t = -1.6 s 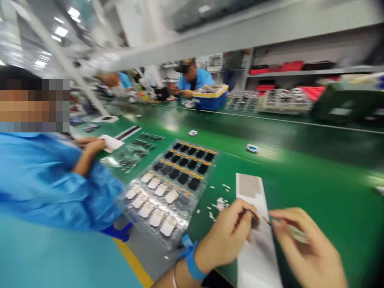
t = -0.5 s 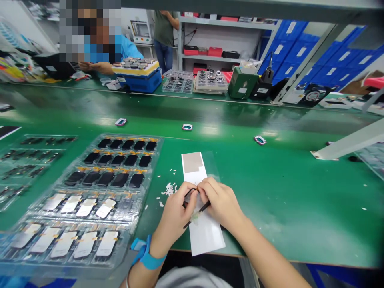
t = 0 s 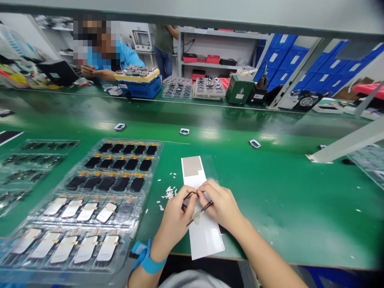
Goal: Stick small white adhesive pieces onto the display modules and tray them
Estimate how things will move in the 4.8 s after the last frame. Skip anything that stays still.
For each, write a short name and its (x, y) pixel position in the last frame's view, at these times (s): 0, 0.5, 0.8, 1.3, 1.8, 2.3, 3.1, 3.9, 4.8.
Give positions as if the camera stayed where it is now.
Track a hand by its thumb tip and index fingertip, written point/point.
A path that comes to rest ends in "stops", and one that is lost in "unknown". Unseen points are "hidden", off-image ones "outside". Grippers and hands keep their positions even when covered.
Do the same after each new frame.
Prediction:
display module with orange flex cable: (189, 198) (181, 194) (184, 197) (184, 196) (188, 201) (189, 201) (189, 201) (197, 192) (200, 192)
black tweezers with taped grip: (204, 209) (204, 206) (204, 212) (212, 206) (220, 192) (218, 197) (217, 196) (217, 163) (217, 162)
left hand: (196, 195)/(198, 199) (186, 190)/(188, 190) (190, 193)/(193, 193) (191, 193)/(193, 196) (194, 198)/(191, 201) (191, 198)/(192, 202) (196, 198)/(192, 201) (199, 192)/(203, 188) (201, 193)/(206, 187)
right hand: (201, 191)/(198, 195) (200, 191)/(199, 196) (200, 192)/(193, 191) (205, 191)/(198, 193) (196, 194)/(198, 203) (194, 198)/(198, 204) (195, 196)/(198, 203) (205, 162)/(207, 168) (203, 164)/(207, 167)

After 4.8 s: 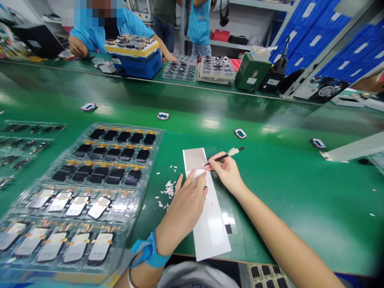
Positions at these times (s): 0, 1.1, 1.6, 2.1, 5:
display module with orange flex cable: (203, 188) (198, 180) (207, 192) (207, 192) hidden
black tweezers with taped grip: (224, 157) (262, 172) (261, 201) (261, 201) (263, 197)
small gray adhesive patch: (205, 167) (216, 175) (211, 195) (211, 193) hidden
left hand: (204, 189)/(210, 183) (203, 179)/(205, 182) (204, 186)/(208, 186) (203, 186)/(207, 186) unknown
right hand: (208, 158)/(212, 160) (234, 169)/(242, 170) (234, 191)/(242, 195) (232, 191)/(241, 194) (233, 188)/(234, 187)

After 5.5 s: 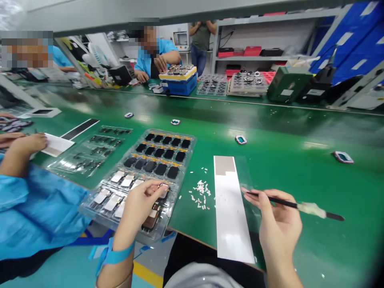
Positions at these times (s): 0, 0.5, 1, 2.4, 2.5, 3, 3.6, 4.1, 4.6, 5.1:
display module with orange flex cable: (130, 162) (130, 162) (130, 161) (228, 198) (221, 193) (228, 200) (228, 200) (230, 201) (231, 200) (223, 192)
black tweezers with taped grip: (291, 205) (281, 204) (280, 203) (256, 218) (258, 212) (264, 198) (264, 203) (264, 204) (264, 202) (274, 172)
left hand: (166, 186)/(164, 185) (160, 182)/(160, 180) (136, 155)/(133, 152) (234, 197)/(235, 200) (227, 191)/(228, 194) (234, 197)/(230, 200) (232, 199)/(229, 202) (234, 198)/(232, 203) (236, 200)/(232, 204) (226, 193)/(227, 195)
right hand: (260, 191)/(266, 193) (259, 193)/(266, 196) (258, 195)/(265, 197) (248, 197)/(244, 200) (246, 197)/(246, 203) (239, 193)/(237, 198) (236, 196)/(237, 204) (236, 198)/(239, 205) (236, 199)/(240, 207) (264, 168)/(251, 181)

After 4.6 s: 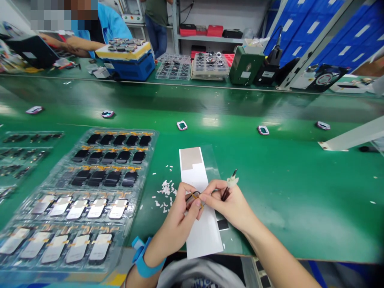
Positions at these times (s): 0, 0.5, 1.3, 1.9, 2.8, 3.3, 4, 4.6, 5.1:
display module with orange flex cable: (193, 199) (187, 190) (195, 184) (188, 182) (189, 190) (191, 190) stops
black tweezers with taped grip: (226, 192) (232, 160) (211, 155) (217, 154) (217, 160) (213, 162) (233, 193) stops
white backing sheet with adhesive patches: (199, 202) (199, 202) (200, 198) (196, 210) (197, 208) (198, 208) (195, 206) stops
small gray adhesive patch: hidden hidden hidden hidden (201, 175) (199, 181) (195, 195) stops
small gray adhesive patch: hidden hidden (192, 165) (197, 169) (194, 179) stops
left hand: (199, 197)/(197, 202) (191, 191)/(192, 192) (195, 185)/(199, 178) (191, 181)/(194, 182) (193, 191)/(197, 186) (193, 191)/(196, 190) (188, 185)/(192, 186) stops
right hand: (198, 197)/(205, 202) (222, 158)/(213, 172) (196, 158)/(202, 159) (203, 159)/(209, 158) (207, 169)/(213, 164) (202, 171)/(208, 168) (214, 191)/(221, 192) stops

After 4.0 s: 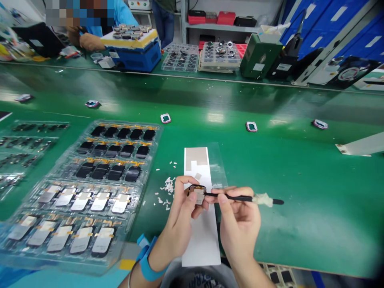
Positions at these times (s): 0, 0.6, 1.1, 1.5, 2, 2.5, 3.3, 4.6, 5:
display module with orange flex cable: (197, 194) (197, 193) (197, 193) (197, 193) (197, 194) (194, 194) (193, 194) (214, 227) (209, 213)
black tweezers with taped grip: (242, 198) (240, 197) (240, 199) (238, 197) (238, 196) (237, 200) (267, 194) (264, 210) (279, 229)
left hand: (193, 186)/(197, 186) (195, 185)/(196, 187) (195, 184)/(196, 187) (196, 184)/(196, 187) (195, 186)/(196, 187) (197, 184)/(193, 188) (193, 189)/(192, 188) (210, 229)/(220, 230) (218, 212)/(226, 207)
right hand: (221, 194)/(228, 196) (219, 193)/(226, 194) (218, 194)/(225, 195) (217, 194)/(224, 194) (218, 193)/(224, 194) (215, 194)/(222, 195) (241, 187)/(248, 187) (247, 208)/(253, 209) (249, 218)/(258, 224)

